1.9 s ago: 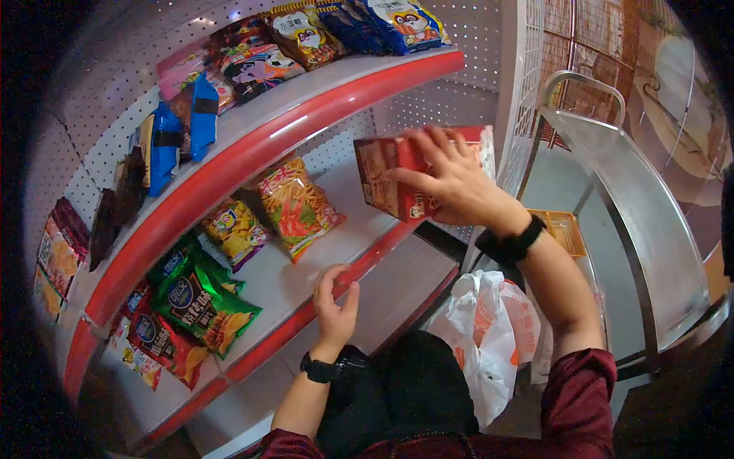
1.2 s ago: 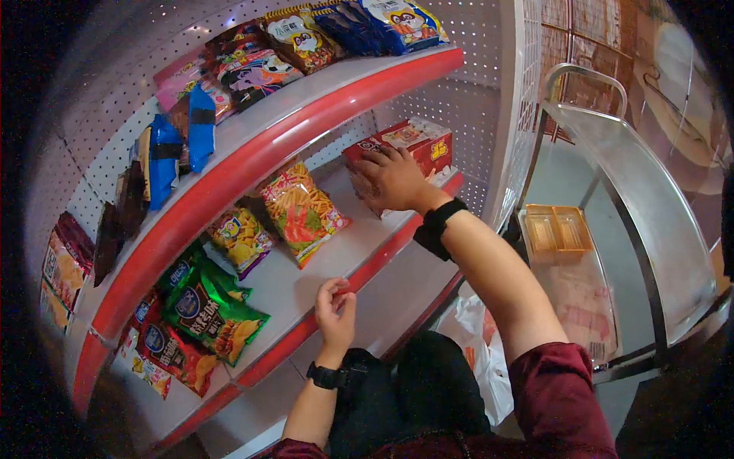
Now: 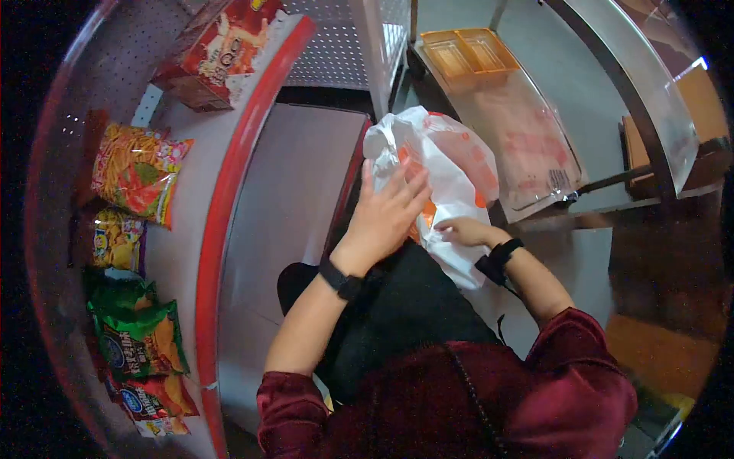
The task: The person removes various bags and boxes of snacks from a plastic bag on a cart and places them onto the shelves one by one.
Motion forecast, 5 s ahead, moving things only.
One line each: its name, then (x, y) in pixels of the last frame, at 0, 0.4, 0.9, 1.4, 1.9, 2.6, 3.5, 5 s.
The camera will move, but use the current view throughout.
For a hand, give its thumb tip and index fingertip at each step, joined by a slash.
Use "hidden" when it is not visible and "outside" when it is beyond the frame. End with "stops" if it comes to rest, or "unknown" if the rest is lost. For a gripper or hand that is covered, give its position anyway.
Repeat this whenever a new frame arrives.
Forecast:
yellow and purple snack bag: hidden hidden (443, 247) (432, 242) (443, 208) (351, 170) (119, 281) (131, 255)
white plastic bag with orange print: (430, 207) (432, 221) (431, 219) (436, 221) (423, 220) (448, 255) (403, 232) (419, 213)
left hand: (410, 209)/(418, 188) (368, 223)/(364, 219) (373, 238)/(381, 232) (377, 251)/(388, 247) (369, 245)/(372, 240) (343, 225)/(293, 183) (161, 299)/(133, 292) (288, 242)/(280, 220)
right hand: (447, 232)/(441, 229) (493, 235)/(495, 236) (463, 292)/(460, 286) (439, 251)/(437, 243) (461, 210)/(461, 190) (432, 139)/(417, 138) (407, 161)/(378, 159) (438, 209)/(440, 206)

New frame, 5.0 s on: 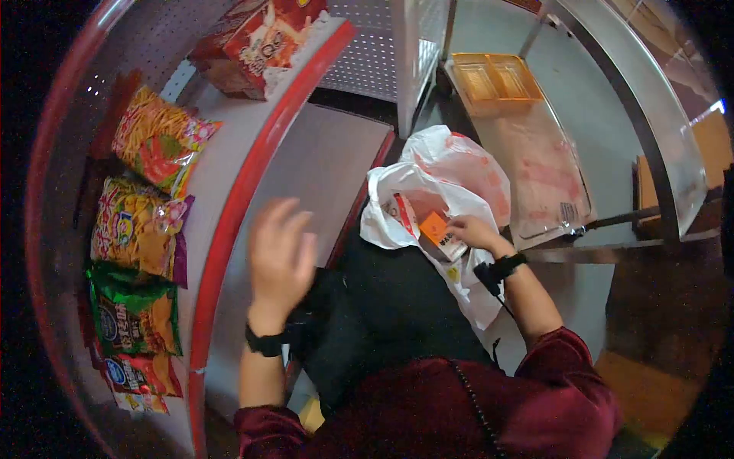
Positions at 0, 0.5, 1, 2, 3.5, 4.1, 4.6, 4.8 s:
white snack bag with red edge: (400, 213) (400, 213) (407, 217) (356, 216) (240, 291) (145, 423) (149, 396) (149, 396)
white plastic bag with orange print: (430, 229) (430, 227) (427, 229) (412, 239) stops
left hand: (306, 240)/(303, 217) (364, 238)/(367, 234) (355, 243)/(358, 239) (311, 224)/(297, 204) (230, 359)/(210, 329) (166, 442)/(165, 437) (173, 430)/(169, 430) (155, 419)/(147, 427)
right hand: (450, 228)/(452, 225) (425, 231)/(428, 226) (422, 229)/(420, 220) (434, 193)/(432, 181) (366, 178)/(357, 189) (353, 186)/(349, 203) (411, 163)/(407, 169) (430, 183)/(427, 193)

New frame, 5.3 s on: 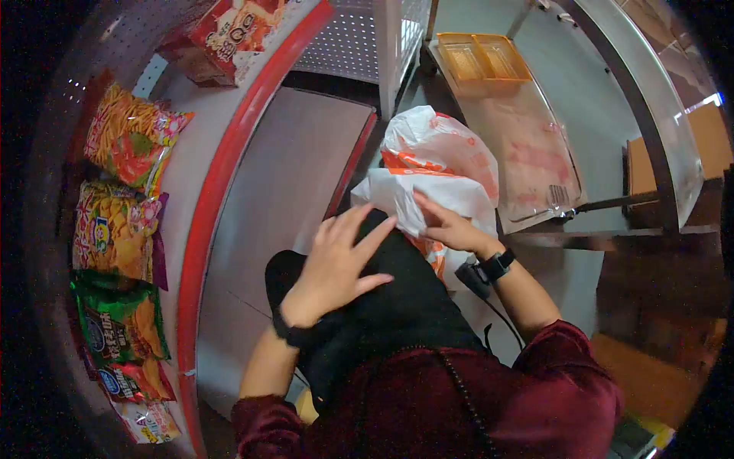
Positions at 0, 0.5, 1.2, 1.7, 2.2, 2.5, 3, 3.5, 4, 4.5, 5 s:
white snack bag with red edge: hidden hidden (445, 257) (432, 252) (453, 194) (422, 187) (404, 214) outside outside outside outside
white plastic bag with orange print: (430, 218) (426, 228) (437, 234) (431, 226) (443, 251) (474, 265) (474, 265) (444, 222) (444, 217) (446, 221) (446, 224)
left hand: (380, 268)/(381, 218) (358, 189)/(356, 179) (383, 227)/(389, 186) (383, 232)/(388, 193) (363, 207)/(366, 180) (329, 196)/(330, 171) (397, 281)/(350, 223) outside outside outside outside
right hand: (425, 232)/(411, 201) (436, 259)/(435, 254) (468, 264)/(464, 252) (443, 271)/(441, 266) (511, 190)/(515, 187) (491, 147)/(500, 143) (469, 152)/(465, 137) (439, 144)/(434, 137) (421, 139)/(416, 138) (438, 151)/(435, 144) (450, 140)/(440, 138)

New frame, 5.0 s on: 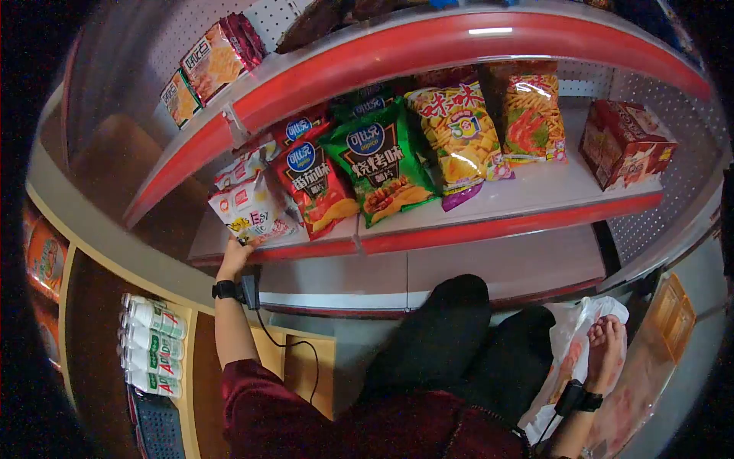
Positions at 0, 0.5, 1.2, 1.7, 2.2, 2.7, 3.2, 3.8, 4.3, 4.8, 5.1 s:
orange and white snack box: (571, 360) (571, 360) (571, 360) (573, 358) (645, 337) (625, 314) (560, 298) (557, 275) (563, 178) (583, 152) (586, 153)
white plastic bag with orange print: (562, 361) (566, 364) (560, 365) (596, 355) (588, 383) (588, 383) (588, 383) (588, 383) (588, 383) (594, 372) (590, 365)
left hand: (258, 241)/(251, 227) (235, 242)/(232, 233) (555, 339)/(582, 313) (555, 345)/(564, 332) (572, 347)/(596, 312) (556, 331)/(564, 272) (517, 324)/(517, 240) (522, 298)/(515, 254) (543, 218)/(511, 165) (574, 185)/(531, 135) (576, 187)/(538, 138)
right hand: (614, 324)/(612, 318) (615, 335)/(615, 330) (564, 374)/(570, 374) (541, 377)/(556, 373) (594, 381)/(619, 357) (578, 346)/(626, 293) (546, 336)/(566, 303) (556, 309)/(577, 270) (567, 324)/(577, 301) (570, 340)/(575, 325) (573, 343)/(574, 332)

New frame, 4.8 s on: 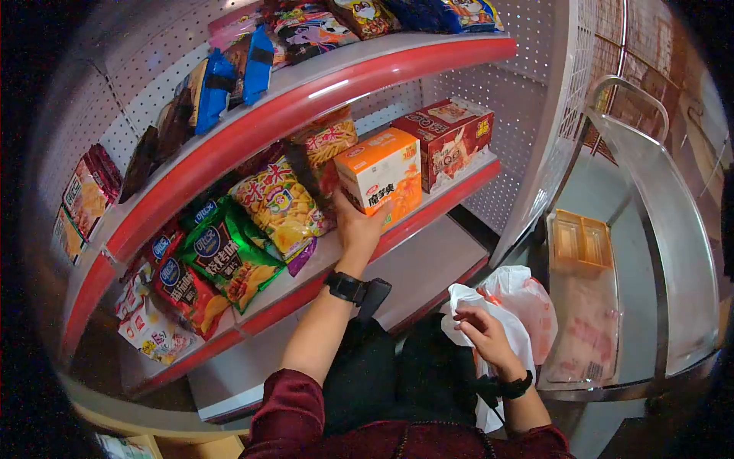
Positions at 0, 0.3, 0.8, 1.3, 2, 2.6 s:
orange and white snack box: (381, 176) (386, 174) (399, 171) (405, 166) stops
left hand: (390, 204)/(336, 183) (394, 205)/(345, 181) (402, 205)/(366, 181) (409, 202)/(373, 183) (416, 236)/(388, 202) (463, 328)/(455, 326)
right hand: (460, 326)/(458, 312) (467, 326)/(463, 317) (477, 324)/(473, 316) unknown

